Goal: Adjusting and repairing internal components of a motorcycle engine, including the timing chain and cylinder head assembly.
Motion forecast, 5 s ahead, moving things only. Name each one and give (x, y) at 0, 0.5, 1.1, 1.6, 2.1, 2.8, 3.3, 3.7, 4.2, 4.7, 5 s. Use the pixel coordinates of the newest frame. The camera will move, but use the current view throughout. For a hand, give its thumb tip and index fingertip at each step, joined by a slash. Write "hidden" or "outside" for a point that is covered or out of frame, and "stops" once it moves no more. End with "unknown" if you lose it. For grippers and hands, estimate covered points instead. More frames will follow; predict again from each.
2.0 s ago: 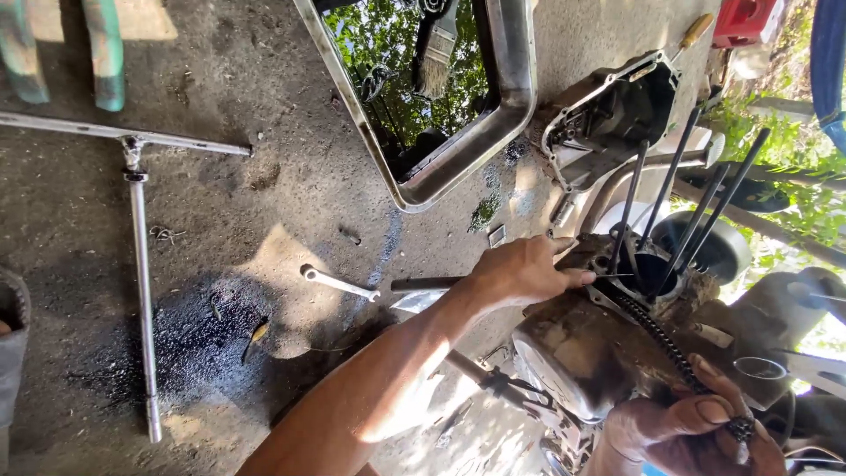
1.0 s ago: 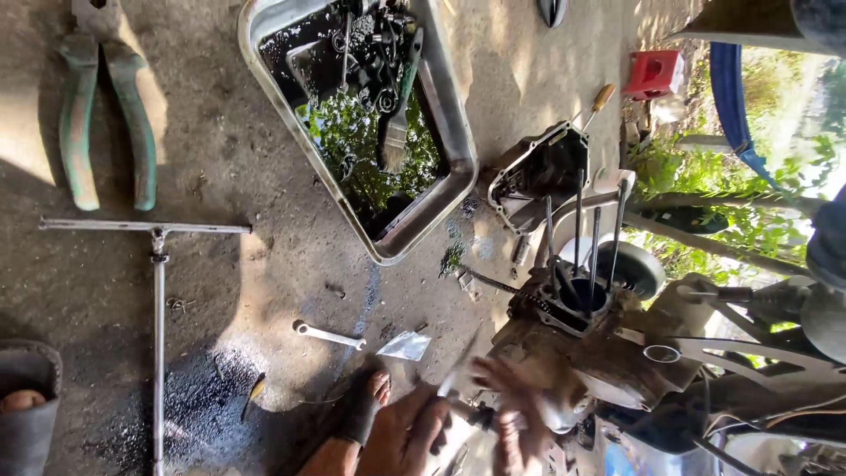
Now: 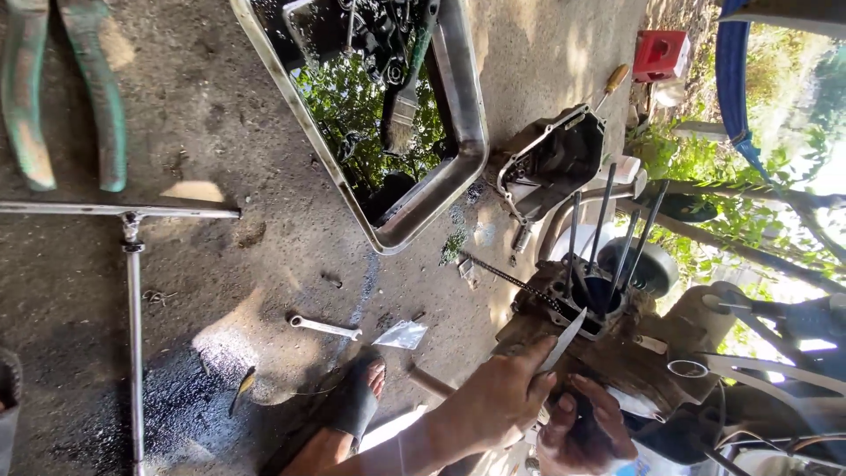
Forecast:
long knife with dark handle: (529, 383) (546, 373) (562, 369) (565, 362) (567, 347) (564, 345) (563, 353) (557, 363) (562, 356) (576, 349) (572, 345)
left hand: (553, 381)/(552, 340) (563, 375)/(558, 349) (569, 404)/(553, 415) (558, 406)/(554, 419) (570, 387)/(558, 397) (568, 392)/(560, 398) (577, 399)/(557, 406) (571, 410)/(550, 419) (588, 399)/(568, 403) stops
right hand: (572, 403)/(600, 411) (572, 410)/(575, 372) (558, 397)/(544, 347) (561, 388)/(544, 359) (582, 390)/(547, 341) (584, 385)/(550, 345) (582, 396)/(550, 351) (579, 403)/(547, 360) (584, 395)/(539, 353) (599, 385)/(550, 355) (592, 381)/(549, 357)

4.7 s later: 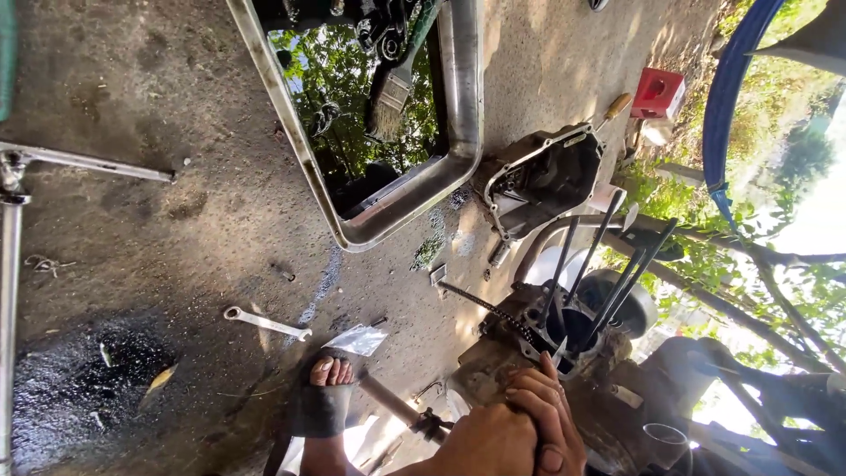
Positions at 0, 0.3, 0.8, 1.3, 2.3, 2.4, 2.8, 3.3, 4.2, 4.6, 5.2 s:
long knife with dark handle: (535, 397) (533, 393) (531, 394) (525, 401) (452, 393) (442, 386) (445, 383) (451, 379) (451, 367) (442, 369) (447, 363)
left hand: (542, 449)/(520, 453) (539, 450)/(514, 456) (540, 449)/(515, 448) (515, 440)/(523, 436) (491, 435)/(481, 415) (489, 422)/(468, 418) (481, 385)/(533, 365) (480, 372)/(530, 347) (488, 363)/(537, 345) (480, 372)/(532, 357) (485, 359)/(534, 345)
right hand: (557, 454)/(506, 401) (550, 450)/(505, 404) (552, 458)/(504, 400) (529, 453)/(497, 387) (501, 439)/(491, 369) (496, 429)/(498, 369) (484, 427)/(518, 393) (470, 419)/(528, 370) (475, 406)/(536, 369) (483, 426)/(525, 382) (485, 414)/(530, 368)

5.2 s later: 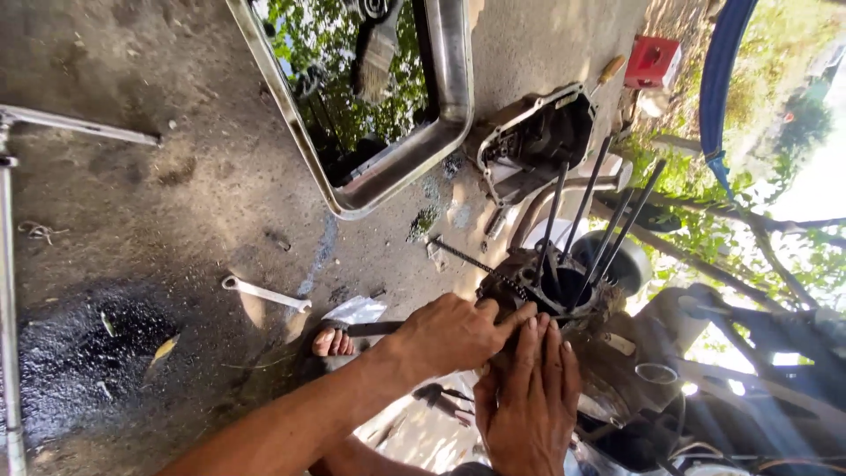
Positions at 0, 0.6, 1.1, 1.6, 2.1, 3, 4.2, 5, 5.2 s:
long knife with dark handle: (449, 324) (449, 320) (450, 322) (444, 328) (457, 349) (518, 373) hidden (220, 397) (220, 397)
steel T-handle socket wrench: (5, 245) (5, 245) (5, 245) (5, 245) (5, 245) (5, 245) (5, 245) (31, 242) (328, 253)
left hand: (487, 321)/(534, 304) (489, 319)/(532, 302) (488, 325)/(534, 307) (475, 327)/(529, 312) (502, 342)/(535, 303) (550, 383)/(563, 305) (375, 414)/(408, 358) (39, 328)/(5, 326) (281, 424)/(287, 357)
right hand: (488, 369)/(531, 323) (484, 366)/(530, 320) (484, 370)/(534, 325) (489, 378)/(528, 335) (482, 384)/(529, 340) (590, 417)/(582, 401) outside/(572, 470) (519, 426)/(529, 415) (515, 419)/(520, 404)

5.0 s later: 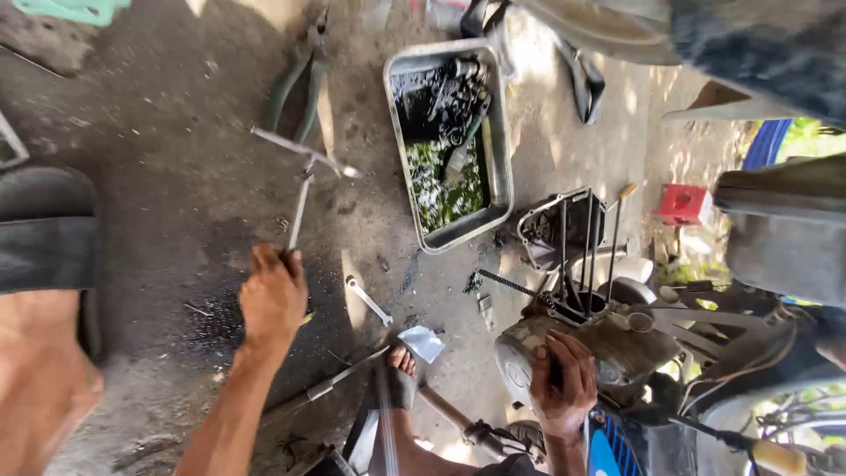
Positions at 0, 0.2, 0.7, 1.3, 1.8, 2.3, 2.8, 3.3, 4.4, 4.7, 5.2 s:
steel T-handle socket wrench: (297, 222) (441, 228) (567, 324) (565, 325) (562, 328) (564, 332) (566, 327) (558, 332) (560, 331) stops
left hand: (297, 255)/(282, 254) (407, 298)/(416, 260) (526, 350)/(544, 304) (533, 347)/(538, 304) (531, 350)/(536, 307) (532, 357)/(535, 311) (542, 359)/(539, 308) (525, 360)/(536, 309) (525, 357)/(535, 310) (525, 352)/(534, 306) (533, 346)/(542, 303)
right hand: (541, 350)/(547, 342) (538, 345)/(541, 338) (548, 363)/(553, 345) (558, 366)/(567, 351) (555, 356)/(565, 340) (553, 351)/(562, 333) stops

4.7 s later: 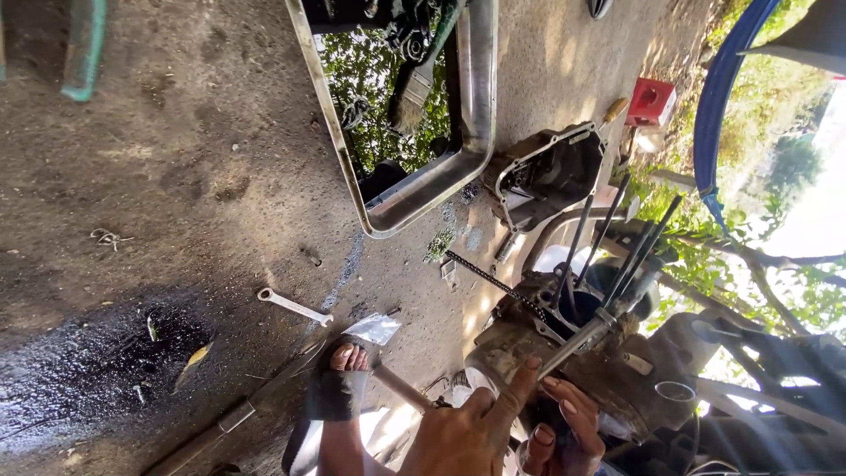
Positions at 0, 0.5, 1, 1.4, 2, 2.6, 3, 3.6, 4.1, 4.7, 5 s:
left hand: (513, 426)/(528, 360) (525, 424)/(540, 357) (521, 412)/(532, 349) (518, 418)/(532, 353) (524, 410)/(535, 345) (527, 419)/(541, 349) (535, 421)/(540, 348) (528, 427)/(535, 353) (522, 421)/(533, 352) stops

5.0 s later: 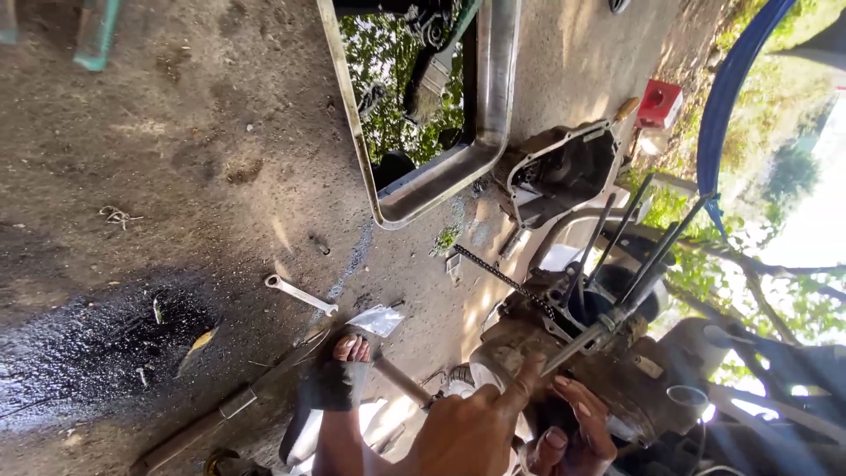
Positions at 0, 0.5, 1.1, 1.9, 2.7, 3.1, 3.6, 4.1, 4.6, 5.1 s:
long knife with dark handle: (239, 402) (239, 402) (239, 402) (239, 402) (239, 402) (325, 316) (349, 295) (485, 285) (495, 292) (493, 282)
steel T-handle socket wrench: (554, 362) (551, 360) (552, 369) (306, 212) outside stops
left hand: (530, 420)/(542, 352) (525, 426)/(539, 350) (521, 437)/(536, 355) (280, 366)/(290, 345) (277, 398)/(280, 373) (364, 308)/(357, 288) (383, 280)/(381, 259) (529, 298)/(509, 294) (530, 301)/(517, 297) (518, 296)/(494, 300)
right hand: (565, 439)/(587, 409) (563, 435)/(585, 406) (563, 441)/(586, 410) (573, 457)/(591, 420) (570, 457)/(585, 433) (572, 466)/(578, 437) (564, 442)/(578, 399) (543, 416)/(554, 378) (512, 326)/(548, 276) (499, 313)/(539, 261)

